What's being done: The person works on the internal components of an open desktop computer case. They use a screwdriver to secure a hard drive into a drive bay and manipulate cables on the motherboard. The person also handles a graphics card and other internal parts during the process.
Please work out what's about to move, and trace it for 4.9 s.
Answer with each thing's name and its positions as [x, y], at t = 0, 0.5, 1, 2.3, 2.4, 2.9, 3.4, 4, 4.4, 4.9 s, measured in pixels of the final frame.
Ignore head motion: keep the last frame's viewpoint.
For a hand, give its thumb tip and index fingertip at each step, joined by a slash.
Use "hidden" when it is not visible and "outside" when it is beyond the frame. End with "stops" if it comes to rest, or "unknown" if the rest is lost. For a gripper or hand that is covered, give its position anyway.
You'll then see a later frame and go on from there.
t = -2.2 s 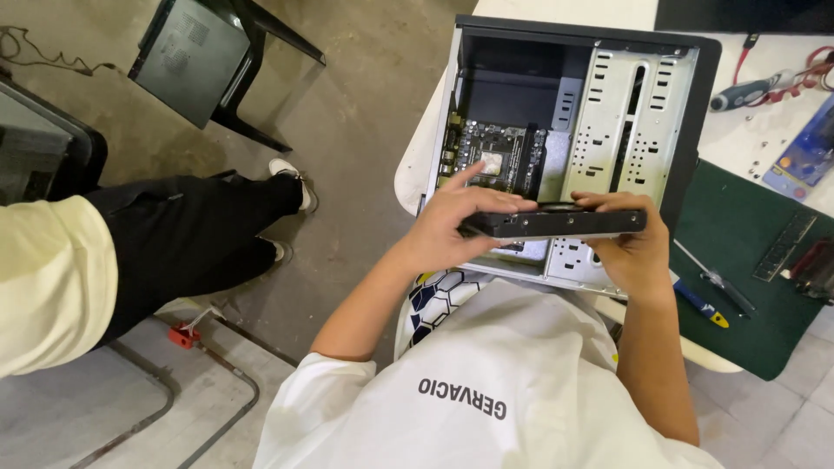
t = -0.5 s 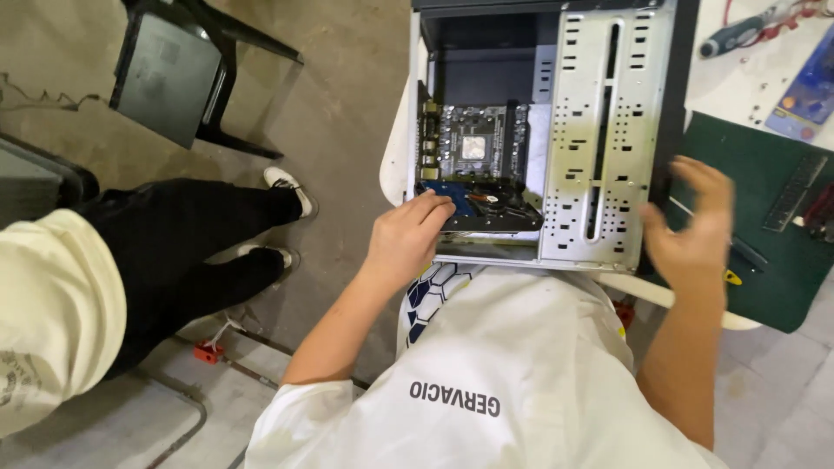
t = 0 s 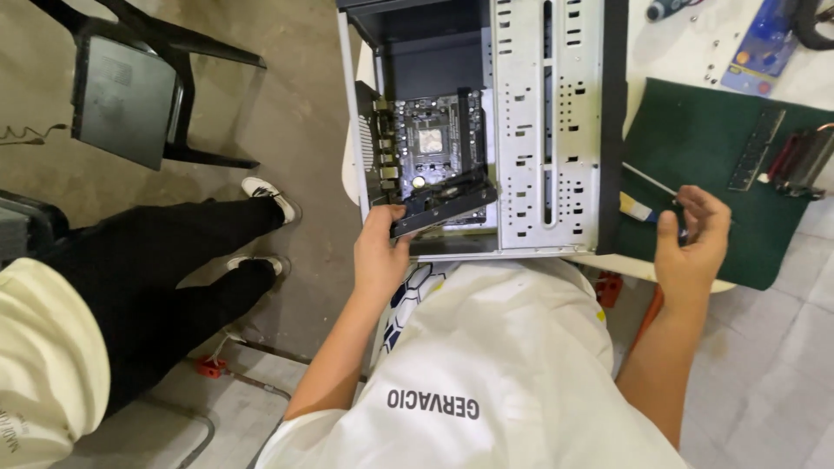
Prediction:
black hard drive: [443, 203] [450, 206] [453, 202] [467, 198] [465, 199] [464, 200] [443, 201] [446, 202] [446, 205] [451, 213]
left hand: [406, 236]/[401, 221] [426, 234]/[409, 222] [433, 228]/[420, 213] [443, 208]/[438, 192] [443, 208]/[438, 192] [441, 215]/[437, 195] [434, 217]/[432, 197] [439, 219]/[434, 201] [440, 224]/[435, 204] [446, 238]/[441, 196]
right hand: [670, 211]/[692, 192] [665, 202]/[676, 183] [650, 202]/[662, 186] [614, 215]/[617, 201] [612, 218]/[615, 204] [511, 225]/[503, 200] [467, 213]/[450, 196] [467, 207]/[454, 201] [480, 208]/[453, 195] [480, 205]/[446, 199]

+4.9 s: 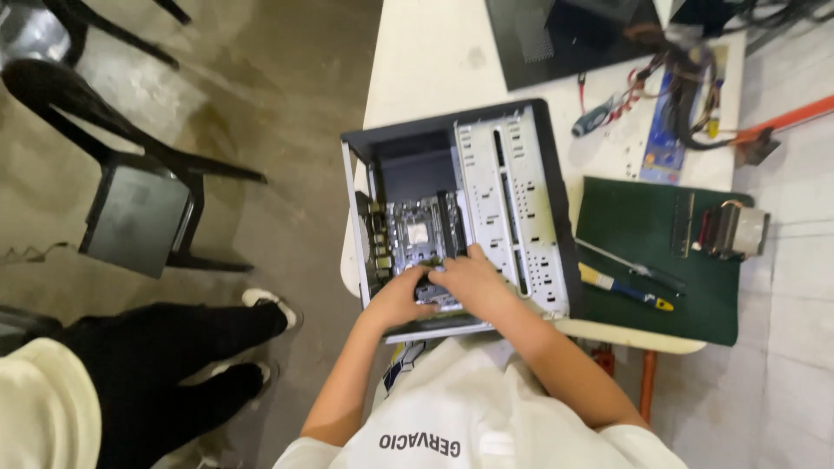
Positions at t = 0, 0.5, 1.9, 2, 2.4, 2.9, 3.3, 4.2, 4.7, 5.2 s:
black hard drive: [439, 289] [440, 275] [445, 278] [454, 277] [468, 283] stops
left hand: [437, 311]/[430, 275] [470, 258]/[476, 261] [435, 288]/[432, 273] [440, 289]/[437, 274] [470, 290]/[463, 277] [476, 289]/[473, 273] [474, 286]/[472, 273] [476, 288]/[473, 272] [474, 288]/[472, 272] [474, 294]/[469, 271]
right hand: [464, 280]/[434, 277] [451, 285]/[436, 275] [469, 287]/[454, 264] [501, 268]/[497, 245] [593, 280]/[592, 260] [589, 282]/[580, 263] [588, 280]/[580, 261] [588, 280]/[578, 261] [617, 281]/[618, 264] [652, 287]/[658, 262]

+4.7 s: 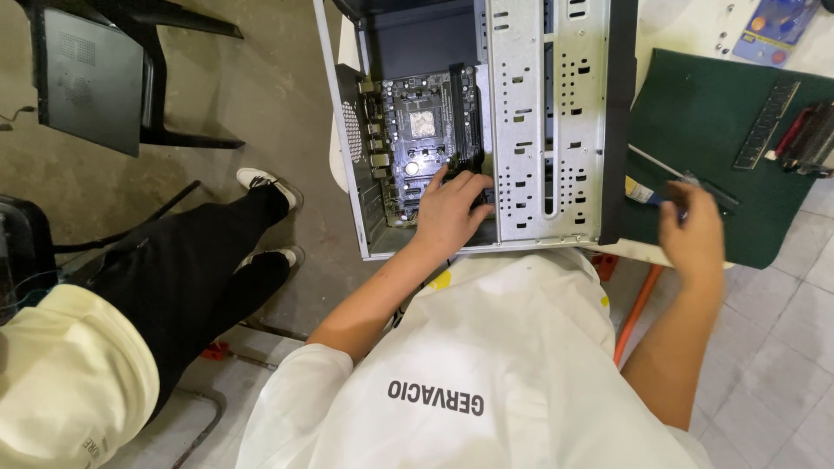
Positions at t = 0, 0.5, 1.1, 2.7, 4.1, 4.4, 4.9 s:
long black-handled screwdriver: [687, 180] [685, 183] [746, 192] [656, 227] [572, 252] [555, 257] [548, 246]
left hand: [489, 206]/[489, 187] [488, 215]/[486, 186] [496, 193]/[497, 172] [516, 194]/[519, 194] [567, 252]/[568, 191] [568, 233]/[568, 200] [553, 232]/[559, 196]
right hand: [666, 207]/[672, 184] [698, 207]/[717, 177] [754, 230]/[773, 203] [738, 272]/[794, 217] [567, 257]/[611, 238] [628, 324]/[558, 254] [567, 272]/[521, 235]

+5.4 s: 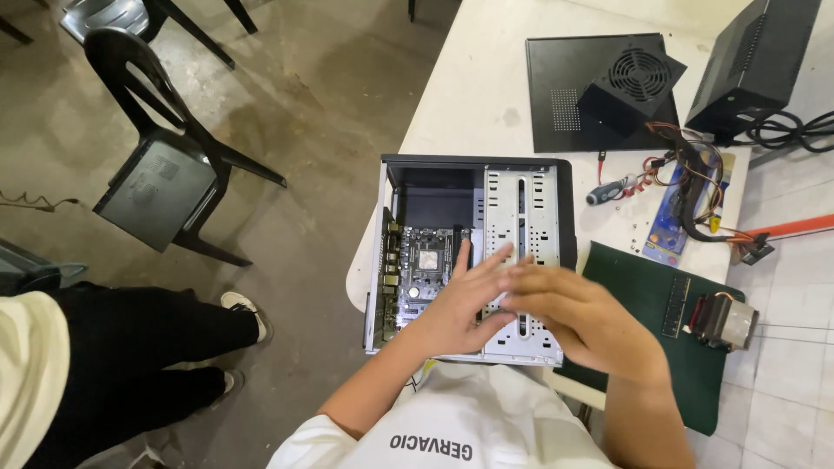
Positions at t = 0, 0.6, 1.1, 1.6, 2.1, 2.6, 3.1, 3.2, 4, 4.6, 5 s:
left hand: [526, 325]/[528, 280] [526, 323]/[520, 258] [525, 315]/[518, 267] [521, 320]/[521, 270] [514, 314]/[515, 274] [501, 312]/[516, 289] [513, 309]/[519, 287] [513, 309]/[524, 299] [503, 303]/[510, 297] [512, 307]/[517, 280] [451, 290]/[458, 266]
right hand: [531, 311]/[505, 302] [503, 286]/[518, 271] [494, 283]/[499, 267] [520, 272]/[509, 260] [504, 278]/[497, 278] [490, 320]/[481, 322] [505, 318]/[489, 305] [502, 324]/[499, 327] [521, 325]/[515, 323] [522, 299]/[510, 286] [521, 321]/[516, 295]

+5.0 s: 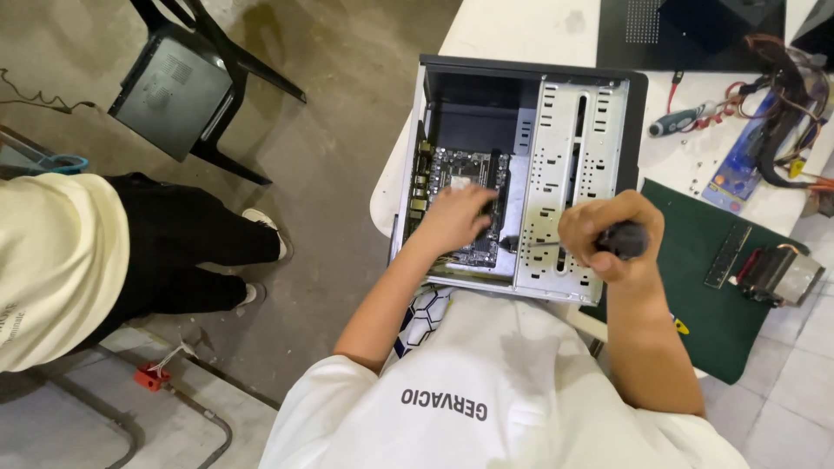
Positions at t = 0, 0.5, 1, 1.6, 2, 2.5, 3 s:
black hard drive: [509, 244] [505, 249] [502, 252] [488, 254] hidden hidden hidden
long black-handled screwdriver: [593, 241] [660, 264] [663, 295] [664, 308] [658, 302] [649, 289] [649, 289]
left hand: [488, 222]/[498, 197] [509, 266]/[505, 252] [507, 265]/[513, 252] [492, 274]/[497, 253] [476, 249]/[477, 229] [424, 194]/[429, 173] [409, 189]/[397, 173]
right hand: [585, 259]/[581, 229] [714, 297]/[714, 274] unknown

